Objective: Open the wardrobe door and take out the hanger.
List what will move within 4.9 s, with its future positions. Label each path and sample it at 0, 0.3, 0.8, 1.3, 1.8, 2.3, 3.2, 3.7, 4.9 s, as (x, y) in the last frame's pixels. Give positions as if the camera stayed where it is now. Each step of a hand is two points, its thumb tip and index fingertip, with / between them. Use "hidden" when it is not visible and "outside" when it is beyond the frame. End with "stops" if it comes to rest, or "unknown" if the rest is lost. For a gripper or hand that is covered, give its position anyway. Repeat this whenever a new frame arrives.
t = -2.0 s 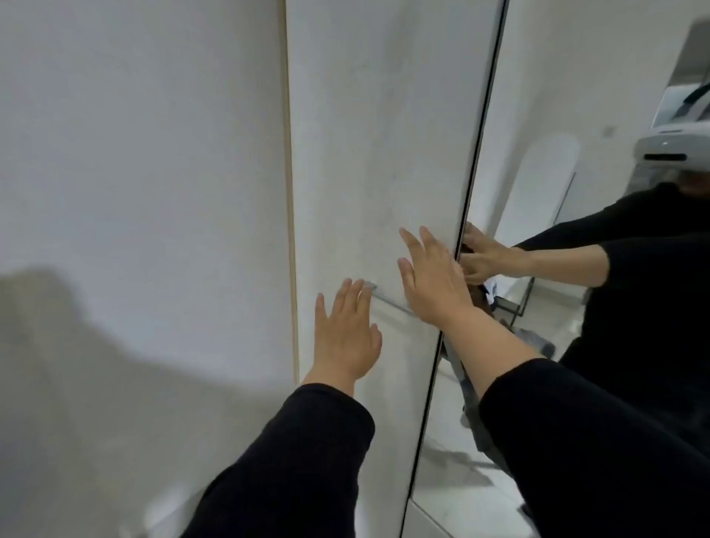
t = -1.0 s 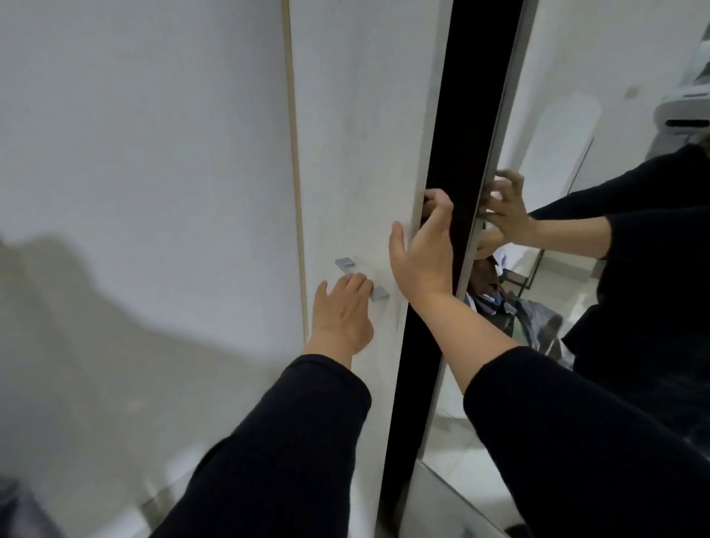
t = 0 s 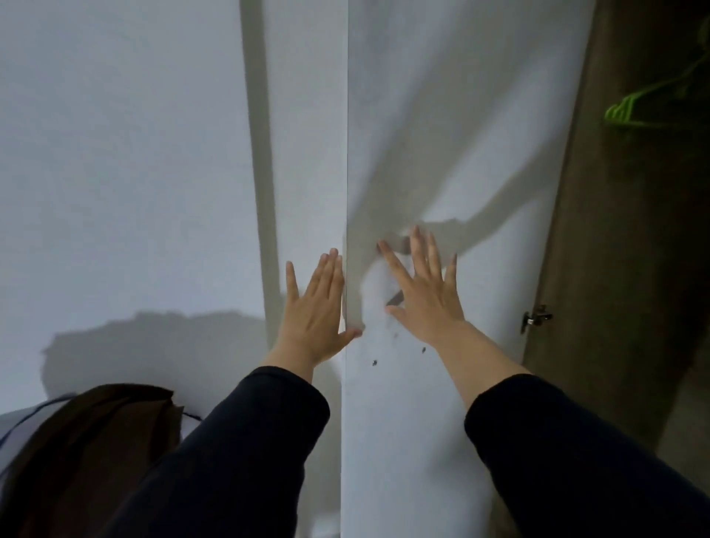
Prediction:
white wardrobe door: (444, 244) (440, 228) (426, 213) (415, 197) (358, 330) stops
green plastic hanger: (663, 102) (663, 102) (663, 102) (663, 102) (663, 102) (663, 102) (694, 77) (682, 187) (430, 338)
left hand: (365, 321)/(335, 251) (352, 289)/(320, 226) (347, 272)/(321, 217) (385, 237)/(391, 192) (564, 175)/(576, 128) (640, 108)/(642, 86) (628, 153)/(639, 119) (646, 197)/(656, 168) (420, 297)/(409, 305)
right hand: (384, 301)/(388, 236) (382, 284)/(387, 223) (386, 273)/(379, 221) (450, 256)/(450, 210) (623, 184)/(635, 154) (649, 140)/(643, 111) outside outside/(699, 229) (448, 304)/(454, 325)

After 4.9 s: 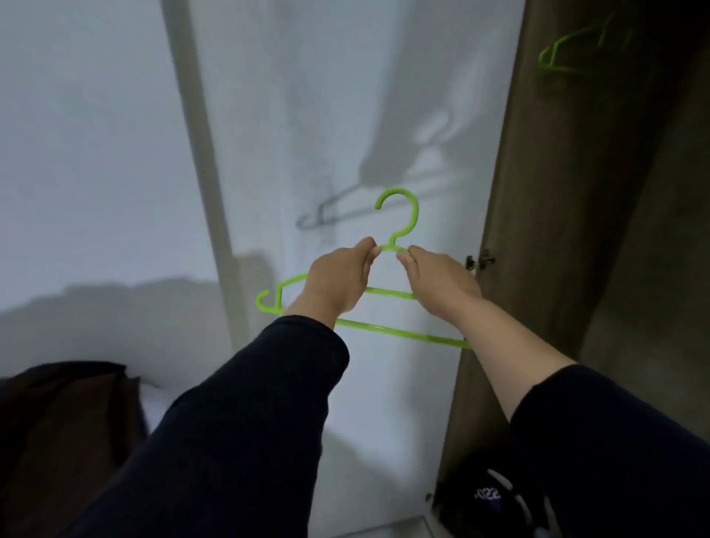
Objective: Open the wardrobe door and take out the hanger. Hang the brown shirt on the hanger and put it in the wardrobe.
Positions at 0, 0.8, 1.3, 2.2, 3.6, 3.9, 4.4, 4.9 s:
green plastic hanger: (386, 283) (94, 341) (138, 337) (139, 328) (109, 379) outside outside outside
brown shirt: (67, 438) (67, 438) (53, 461) outside hidden hidden hidden hidden
left hand: (375, 245)/(365, 255) outside (45, 363)/(43, 367) outside outside outside unknown
right hand: (402, 250)/(408, 270) (94, 306)/(119, 315) (143, 313)/(160, 317) (148, 299)/(171, 304) (130, 328)/(159, 364) outside/(27, 435) outside outside

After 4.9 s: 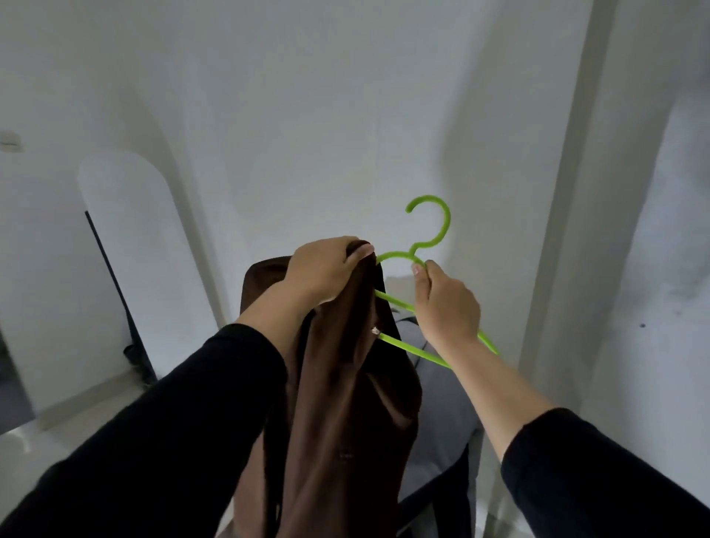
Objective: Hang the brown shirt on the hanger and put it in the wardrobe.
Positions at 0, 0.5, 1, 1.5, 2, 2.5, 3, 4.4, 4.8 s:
green plastic hanger: (399, 288) (386, 263) (383, 237) (375, 246) (348, 242) (313, 242) (305, 232) outside outside
brown shirt: (333, 410) (338, 390) (322, 370) (318, 370) (332, 379) (338, 376) (352, 361) outside outside
left hand: (370, 240)/(367, 249) (369, 233)/(359, 227) (362, 207)/(353, 203) (355, 212)/(349, 209) (326, 215)/(318, 213) (288, 222)/(281, 213) (279, 216)/(272, 209) (652, 209)/(616, 233) outside
right hand: (420, 262)/(421, 283) (422, 285)/(417, 277) (381, 321)/(377, 343) (372, 359)/(375, 368) (421, 333)/(407, 330) (429, 286)/(420, 273) (443, 232)/(443, 233) outside outside

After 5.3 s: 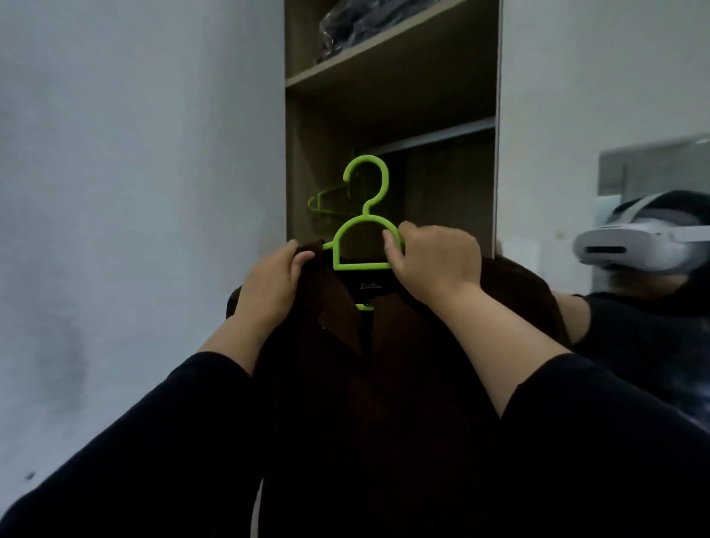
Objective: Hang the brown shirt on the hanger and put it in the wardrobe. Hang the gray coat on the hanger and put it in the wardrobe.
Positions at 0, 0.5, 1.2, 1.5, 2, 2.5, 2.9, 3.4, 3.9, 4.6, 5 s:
green plastic hanger: (365, 253) (391, 242) (416, 185) (424, 163) (421, 181) stops
green plastic hanger: (336, 200) (336, 200) (336, 200) (349, 192) (361, 192) (351, 207) (342, 251) (333, 330) (274, 418) outside hidden
brown shirt: (377, 405) (401, 354) (419, 281) (419, 260) (422, 273) (421, 285) (420, 307) stops
left hand: (306, 248)/(299, 261) (345, 239)/(346, 250) (344, 203)/(351, 191) (337, 200)/(340, 191) (336, 202)/(341, 200) (329, 220)/(336, 216) (314, 265)/(319, 260) (299, 362)/(301, 351) (143, 464)/(171, 419) unknown
right hand: (387, 230)/(409, 247) (394, 228)/(408, 231) (417, 161)/(414, 150) (430, 142)/(425, 130) (421, 175)/(418, 161) (417, 182)/(423, 174) (354, 233)/(368, 236) (328, 299)/(335, 305) (272, 360)/(256, 356) unknown

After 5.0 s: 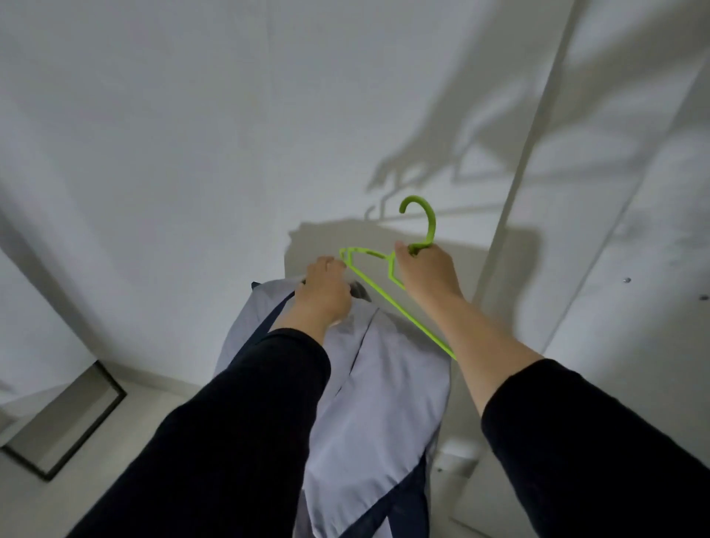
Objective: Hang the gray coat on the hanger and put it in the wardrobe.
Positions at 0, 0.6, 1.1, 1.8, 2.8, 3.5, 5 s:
green plastic hanger: (405, 283) (413, 313) (423, 329) (458, 342) outside hidden outside
gray coat with navy stripe: (366, 416) (373, 390) (368, 398) (401, 411) (564, 443) outside outside
left hand: (341, 283)/(341, 261) (321, 274)/(323, 270) (385, 289)/(397, 291) (388, 317)/(389, 289) (552, 256)/(545, 264) outside (707, 232)/outside
right hand: (400, 239)/(401, 269) (405, 281)/(399, 304) (386, 271)/(393, 287) (413, 269)/(418, 301) (679, 304)/(685, 314) unknown

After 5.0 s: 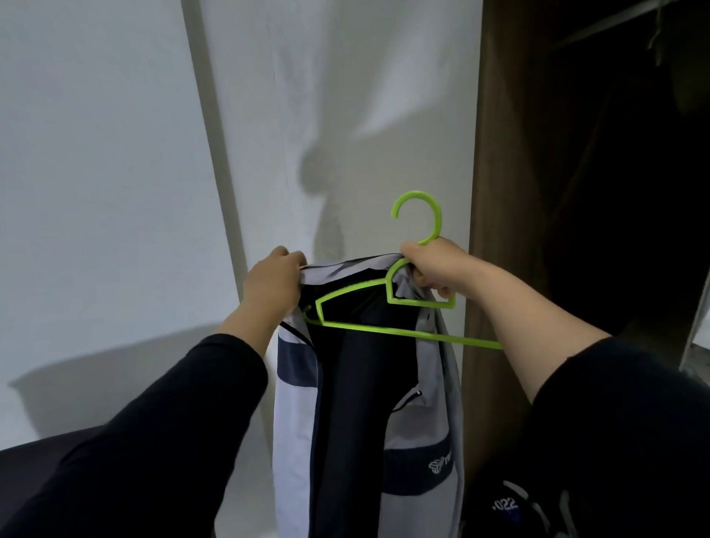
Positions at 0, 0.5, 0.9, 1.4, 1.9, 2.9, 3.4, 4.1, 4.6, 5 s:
green plastic hanger: (419, 293) (427, 299) (424, 282) (393, 261) (388, 281) (332, 262) (352, 232) (438, 213) (530, 195) (611, 173)
gray coat with navy stripe: (366, 410) (378, 404) (377, 393) (338, 380) (340, 389) (346, 372) (360, 354) (429, 350) (528, 333) (599, 317)
left hand: (288, 275)/(303, 264) (369, 253)/(355, 276) (398, 255)/(372, 256) (366, 243)/(339, 240) (355, 264)/(334, 258) (316, 256)/(288, 247) (337, 226)/(310, 224) (379, 198)/(365, 220) (479, 188)/(467, 202) (550, 175)/(538, 185)
right hand: (406, 250)/(420, 263) (421, 253)/(431, 266) (417, 239)/(417, 262) (407, 255)/(397, 265) (388, 274)/(393, 275) (411, 222)/(425, 237) (388, 206)/(383, 216) (474, 183)/(462, 161) (573, 172)/(603, 178) (659, 145)/(690, 143)

